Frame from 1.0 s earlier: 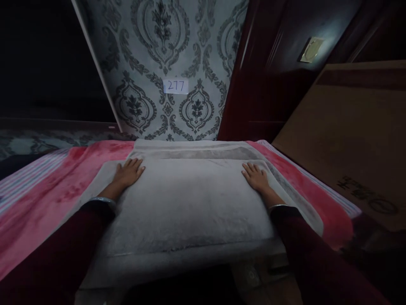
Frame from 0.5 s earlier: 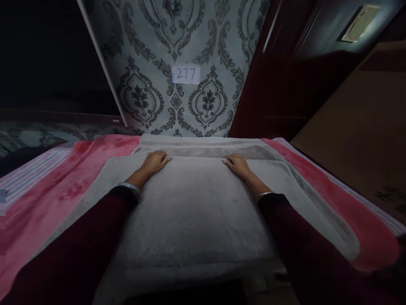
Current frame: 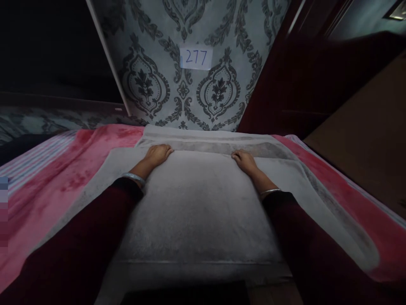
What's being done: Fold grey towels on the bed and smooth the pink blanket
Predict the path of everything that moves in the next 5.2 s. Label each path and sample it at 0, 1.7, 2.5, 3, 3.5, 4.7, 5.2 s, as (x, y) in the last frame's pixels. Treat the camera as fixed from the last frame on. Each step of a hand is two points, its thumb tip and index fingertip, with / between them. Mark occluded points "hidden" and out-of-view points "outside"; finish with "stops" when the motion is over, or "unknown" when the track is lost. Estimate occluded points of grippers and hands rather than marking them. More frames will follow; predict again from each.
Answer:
light grey towel: (198, 197) (200, 237) (200, 237) (200, 237) (200, 237) (200, 237) (195, 232)
left hand: (171, 150)/(168, 152) (117, 206)/(120, 189) (20, 298)/(57, 243) (137, 228)/(147, 201) (143, 182)/(148, 166) (125, 164)/(121, 157) (94, 187)/(96, 184)

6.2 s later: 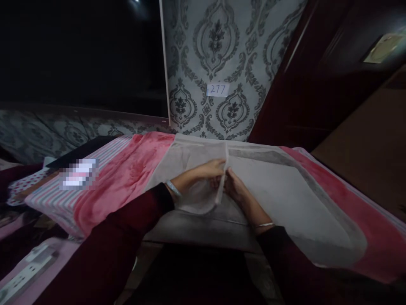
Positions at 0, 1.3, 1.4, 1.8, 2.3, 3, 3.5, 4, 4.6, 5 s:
light grey towel: (244, 184) (240, 187) (240, 186) (240, 186) (241, 186) (243, 184) (246, 178) (219, 187) (224, 187) (224, 187)
left hand: (224, 174)/(227, 164) (198, 171)/(198, 163) (198, 171)/(198, 163) (199, 171)/(197, 161) (202, 173)/(199, 161) unknown
right hand: (225, 167)/(216, 175) (240, 177)/(237, 171) (241, 178)/(239, 171) (241, 177)/(239, 171) (242, 179)/(246, 169) (211, 212)/(203, 191) (231, 193)/(217, 174) (175, 220)/(174, 202) (191, 212)/(195, 192) (200, 222)/(200, 201)

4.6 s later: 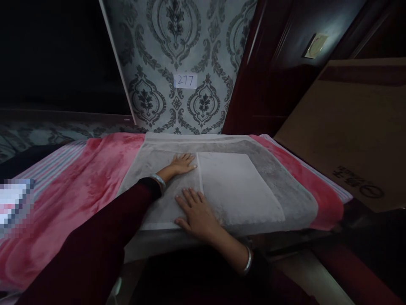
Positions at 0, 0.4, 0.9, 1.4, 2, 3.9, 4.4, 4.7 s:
light grey towel: (204, 186) (204, 186) (204, 186) (204, 186) (204, 186) (205, 185) (193, 187) (186, 189)
left hand: (196, 167)/(195, 158) (200, 162)/(197, 155) (196, 164)/(197, 158) (194, 154)/(194, 154) (194, 153)/(195, 153) (197, 184)/(202, 181) (167, 160)/(180, 162) (178, 169)/(182, 168)
right hand: (173, 221)/(175, 198) (185, 230)/(182, 207) (207, 222)/(199, 207) (203, 223)/(197, 208) (204, 221)/(198, 208) (267, 186)/(260, 185) unknown

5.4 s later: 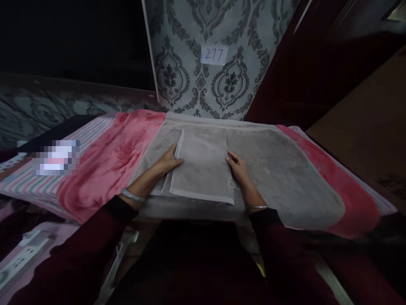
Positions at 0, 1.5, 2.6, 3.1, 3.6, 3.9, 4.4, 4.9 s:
left hand: (183, 161)/(182, 145) (176, 170)/(172, 172) (202, 168)/(200, 152) (193, 143)/(190, 135) (196, 155)/(192, 141) (196, 177)/(197, 160) (179, 185)/(187, 170) (181, 190)/(186, 180)
right hand: (225, 157)/(225, 152) (227, 159)/(227, 153) (204, 148)/(200, 141) (202, 143)/(205, 137) (204, 144)/(207, 137) (204, 144)/(207, 138) (207, 181)/(204, 168) (212, 201)/(207, 185)

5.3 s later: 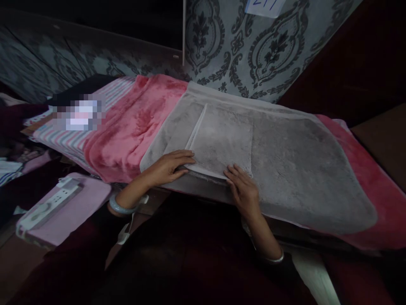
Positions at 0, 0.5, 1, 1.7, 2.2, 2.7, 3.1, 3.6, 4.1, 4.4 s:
left hand: (189, 172)/(197, 164) (188, 166)/(193, 164) (186, 172)/(193, 168) (198, 170)/(212, 165) (198, 167)/(210, 162) (200, 166)/(210, 162) (204, 174)/(216, 165) (208, 175)/(216, 155) (204, 181)/(214, 158) (202, 178)/(209, 160)
right hand: (228, 180)/(221, 170) (228, 181)/(221, 171) (230, 185)/(222, 174) (239, 183)/(231, 170) (229, 182)/(225, 164) (238, 178)/(226, 163) (231, 178)/(224, 169) (204, 123)/(201, 113) (202, 114)/(201, 108) (202, 113)/(201, 104)

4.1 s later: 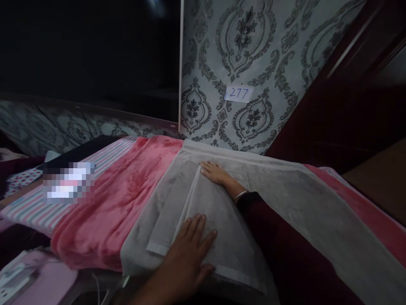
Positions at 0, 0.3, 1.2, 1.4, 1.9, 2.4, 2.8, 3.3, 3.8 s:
left hand: (208, 268)/(217, 232) (204, 266)/(211, 236) (198, 255)/(206, 221) (198, 254)/(205, 221) (199, 251)/(204, 222) (191, 253)/(197, 222) (190, 247)/(195, 221) (191, 242)/(195, 218) (191, 240)/(194, 217)
right hand: (200, 171)/(199, 164) (200, 171)/(199, 162) (186, 168)/(183, 162) (187, 166)/(185, 159) (185, 194)/(178, 184) (184, 176)/(181, 167) (191, 171)/(189, 161) (215, 190)/(212, 178) (252, 243)/(251, 218)

